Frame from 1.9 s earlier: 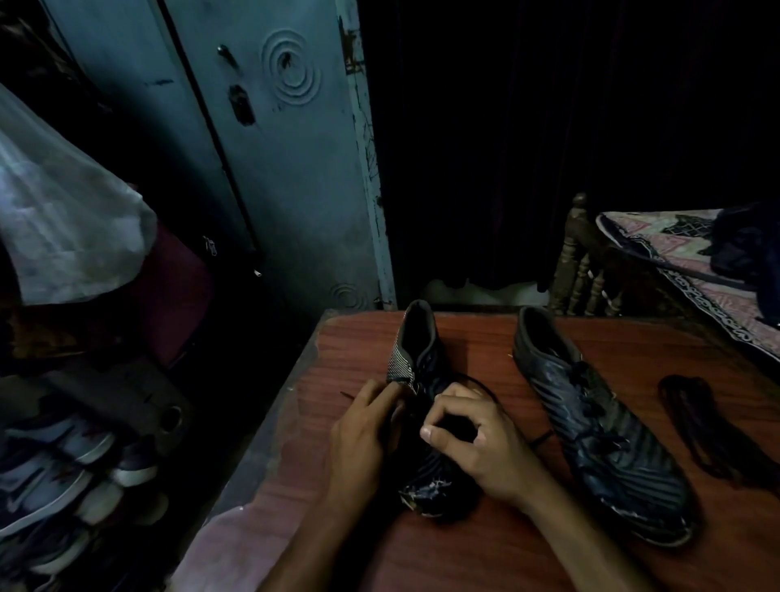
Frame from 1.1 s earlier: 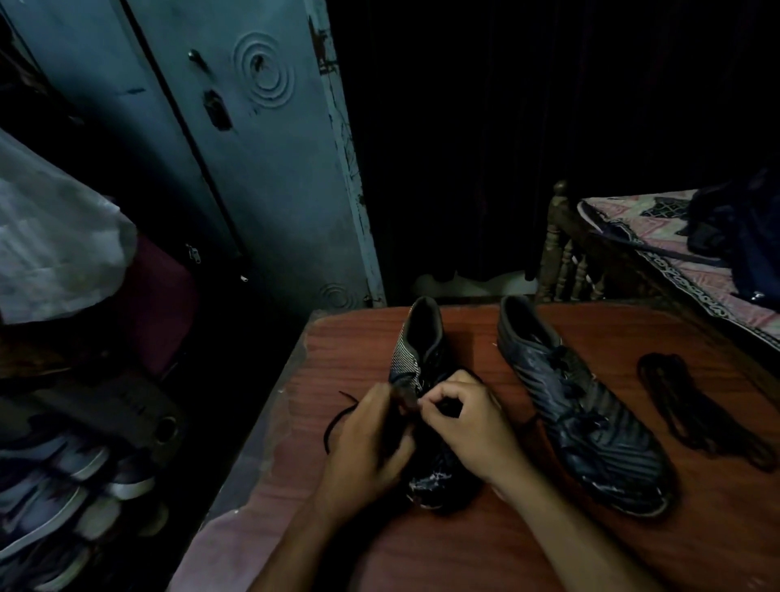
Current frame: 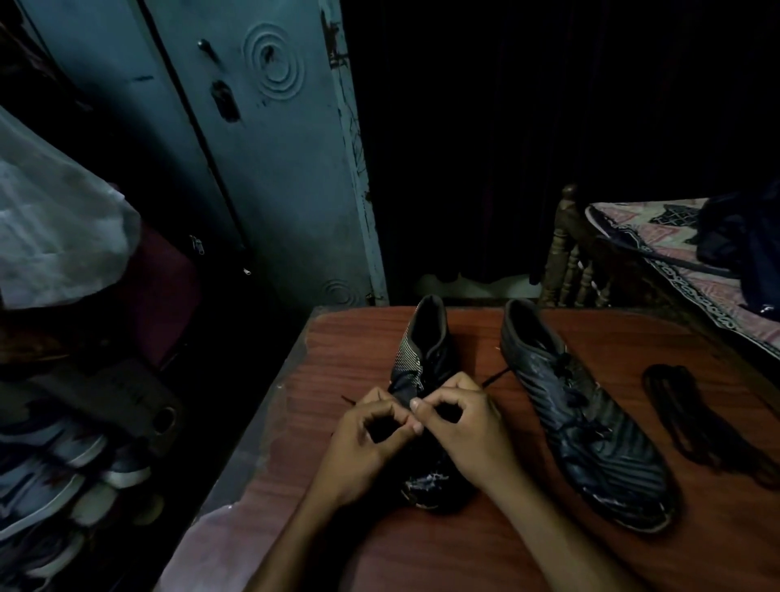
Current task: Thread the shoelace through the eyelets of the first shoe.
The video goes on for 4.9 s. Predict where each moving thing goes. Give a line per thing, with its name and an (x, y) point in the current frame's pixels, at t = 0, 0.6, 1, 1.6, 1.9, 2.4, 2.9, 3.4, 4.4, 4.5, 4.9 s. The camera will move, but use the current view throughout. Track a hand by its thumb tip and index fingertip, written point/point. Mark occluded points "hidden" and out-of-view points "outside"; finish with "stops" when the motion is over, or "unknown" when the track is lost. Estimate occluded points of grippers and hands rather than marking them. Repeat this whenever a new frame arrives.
black football shoe: (428, 397) (418, 398) (419, 402) (426, 402) (420, 402) (420, 413) (423, 408) (430, 395) (432, 407) stops
black shoelace: (419, 400) (419, 390) (412, 400) (416, 400) (415, 390) (418, 392) (421, 391) (423, 412) (428, 426) (454, 417) (493, 439)
left hand: (424, 423)/(419, 434) (406, 395)/(415, 415) (401, 407)/(399, 423) (411, 415)/(417, 390) (392, 398)/(402, 394) (364, 378)/(373, 391) (374, 384)/(381, 392) (427, 433)/(429, 423) (413, 413)/(416, 401) (417, 415)/(419, 397) (424, 412)/(421, 387)
right hand: (408, 401)/(415, 421) (403, 431)/(409, 436) (414, 399)/(431, 417) (406, 410)/(416, 421) (405, 408)/(422, 426) (432, 390)/(433, 369) (433, 386)/(439, 375) (409, 388)/(428, 420) (425, 432)/(435, 447) (456, 398)/(461, 414) (489, 386)/(506, 399)

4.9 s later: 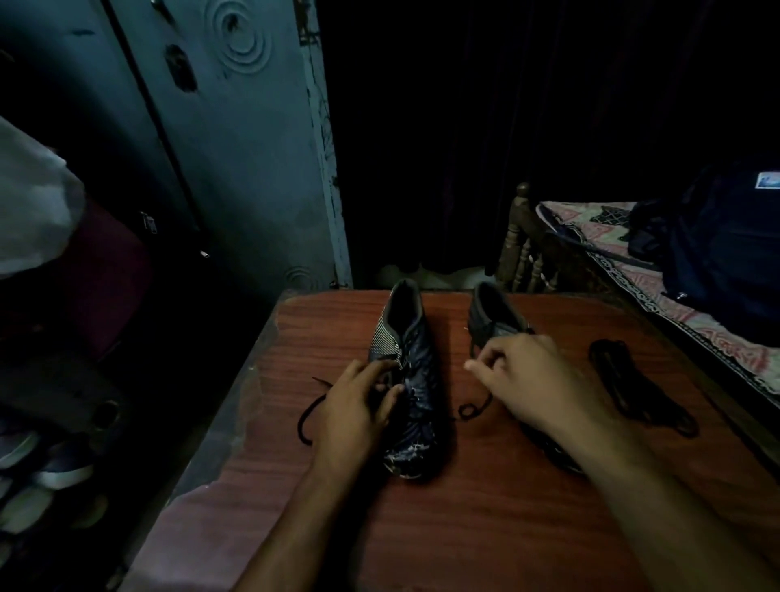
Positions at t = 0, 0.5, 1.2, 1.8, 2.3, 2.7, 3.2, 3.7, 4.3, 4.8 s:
black shoelace: (468, 405) (426, 386) (398, 366) (394, 370) (405, 369) (399, 375) (406, 375) (393, 389) stops
left hand: (402, 386)/(399, 362) (393, 371)/(388, 369) (392, 370)/(391, 371) (402, 379)/(393, 368) (404, 384)/(408, 371) (390, 379)/(402, 383) (402, 380)/(407, 391) (388, 376)/(400, 394) (410, 421)/(402, 430) (405, 411)/(405, 424)
right hand: (465, 357)/(479, 369) (429, 381)/(429, 382) (399, 370)/(396, 363) (399, 372)/(393, 363) (412, 362)/(413, 379) (400, 380)/(410, 394) (408, 367)/(411, 397) (394, 406)/(409, 419) (403, 379)/(409, 396) (401, 385)/(413, 400)

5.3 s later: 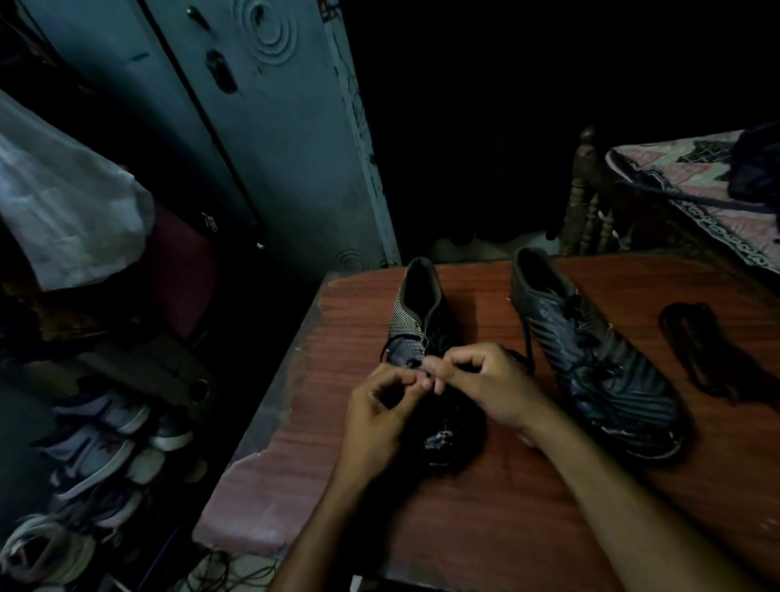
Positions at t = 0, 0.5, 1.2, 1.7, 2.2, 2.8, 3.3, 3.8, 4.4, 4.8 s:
black football shoe: (429, 359) (430, 362) (434, 363) (435, 352) (432, 351) (428, 346) (414, 349) (419, 346) (400, 342) (411, 338)
black shoelace: (427, 371) (435, 379) (501, 344) (474, 357) (427, 373) (426, 372) (421, 378) (425, 372) (416, 375) (426, 386)
left hand: (432, 379)/(434, 384) (424, 376)/(424, 381) (419, 385)/(412, 358) (409, 381)/(421, 366) (421, 396)/(424, 383) (416, 387)/(418, 360) (413, 382)/(413, 371) (434, 400)/(435, 385) (413, 382)/(413, 367) (417, 396)/(426, 388)
right hand: (421, 361)/(435, 389) (432, 374)/(447, 385) (518, 320)/(536, 338) (464, 342)/(491, 350) (425, 373)/(429, 368) (423, 381)/(431, 377) (438, 389)/(423, 384) (431, 388)/(420, 376) (407, 393)/(413, 393) (413, 400)/(419, 375)

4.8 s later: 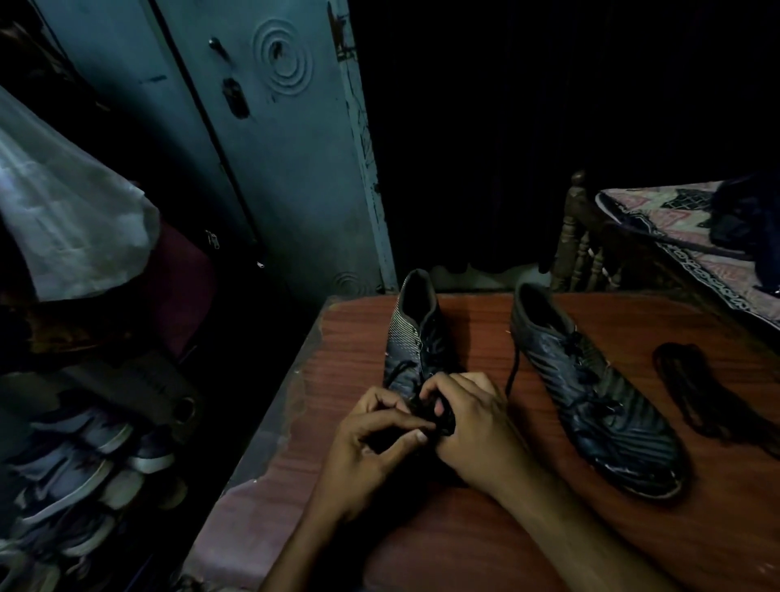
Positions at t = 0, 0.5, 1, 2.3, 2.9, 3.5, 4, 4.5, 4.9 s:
black football shoe: (418, 369) (410, 368) (414, 364) (409, 367) (413, 367) (396, 373) (424, 389) (429, 388) (431, 389)
black shoelace: (431, 417) (423, 407) (419, 413) (456, 421) (422, 421) (431, 427) (430, 386) stops
left hand: (423, 428)/(432, 420) (405, 414)/(417, 383) (413, 415)/(419, 414) (408, 405)/(415, 393) (418, 430)/(423, 425) (406, 405)/(412, 401) (400, 409)/(410, 406) (402, 410)/(416, 406) (392, 406)/(403, 401)
right hand: (418, 431)/(423, 406) (421, 413)/(424, 419) (417, 424)/(430, 400) (445, 423)/(454, 431) (424, 419)/(416, 404) (422, 430)/(418, 421) (436, 381)/(442, 379) (438, 373)/(437, 379) (441, 378)/(434, 372)

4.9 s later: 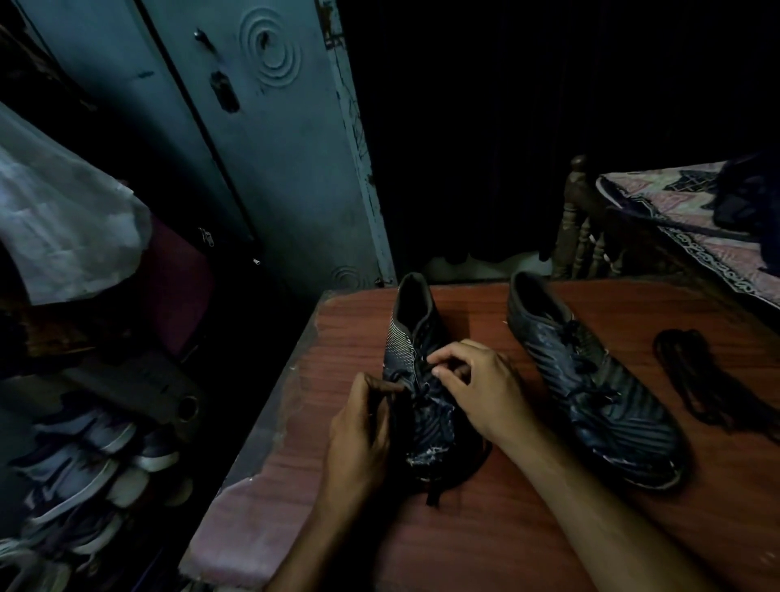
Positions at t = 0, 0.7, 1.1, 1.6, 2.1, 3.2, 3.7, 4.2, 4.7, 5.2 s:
black football shoe: (425, 382) (419, 374) (423, 396) (422, 374) (417, 358) (409, 355) (403, 349) (403, 349) (417, 359) (425, 353)
black shoelace: (427, 376) (417, 379) (436, 359) (488, 392) (419, 378) (417, 366) (413, 359) (439, 366) (451, 378) (448, 374)
left hand: (385, 400)/(397, 395) (372, 390)/(378, 396) (432, 310)/(440, 313) (405, 384)/(412, 375) (411, 379)/(407, 382) (407, 377)/(407, 377) (411, 380)/(413, 363) (421, 387)/(419, 383) (412, 371)/(411, 385) (427, 390)/(430, 402)
right hand: (435, 370)/(428, 365) (428, 375)/(422, 360) (474, 310)/(441, 322) (526, 298)/(510, 295) (423, 381)/(421, 374) (416, 367)/(412, 350) (417, 380)/(414, 370) (430, 389)/(437, 395) (440, 406)/(448, 411) (451, 366)/(447, 390)

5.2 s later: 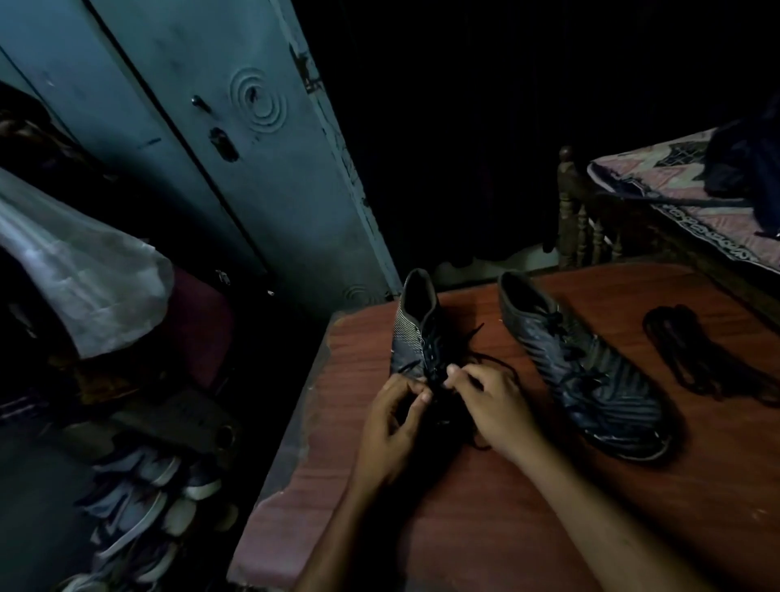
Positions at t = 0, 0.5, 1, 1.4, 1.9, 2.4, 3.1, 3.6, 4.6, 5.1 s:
black football shoe: (423, 359) (423, 359) (418, 354) (412, 366) (409, 364) (404, 354) (432, 344) (424, 352) (425, 375) (425, 370)
black shoelace: (446, 376) (430, 374) (432, 366) (428, 387) (426, 379) (440, 360) (444, 355) (439, 368) (459, 359) (461, 366)
left hand: (427, 393)/(431, 404) (417, 378)/(426, 397) (421, 359)/(425, 375) (435, 401)/(441, 405) (411, 387)/(409, 399) (422, 372)/(419, 388) (435, 348)/(445, 365) (444, 381)/(450, 389) (402, 383)/(400, 395) (396, 366)/(396, 376)
right hand: (448, 368)/(449, 390) (429, 377)/(437, 389) (423, 376)/(437, 394) (426, 373)/(425, 394) (425, 368)/(437, 389) (441, 358)/(446, 378) (445, 361)/(456, 383) (431, 355)/(446, 385) (458, 343)/(468, 365) (450, 348)/(456, 371)

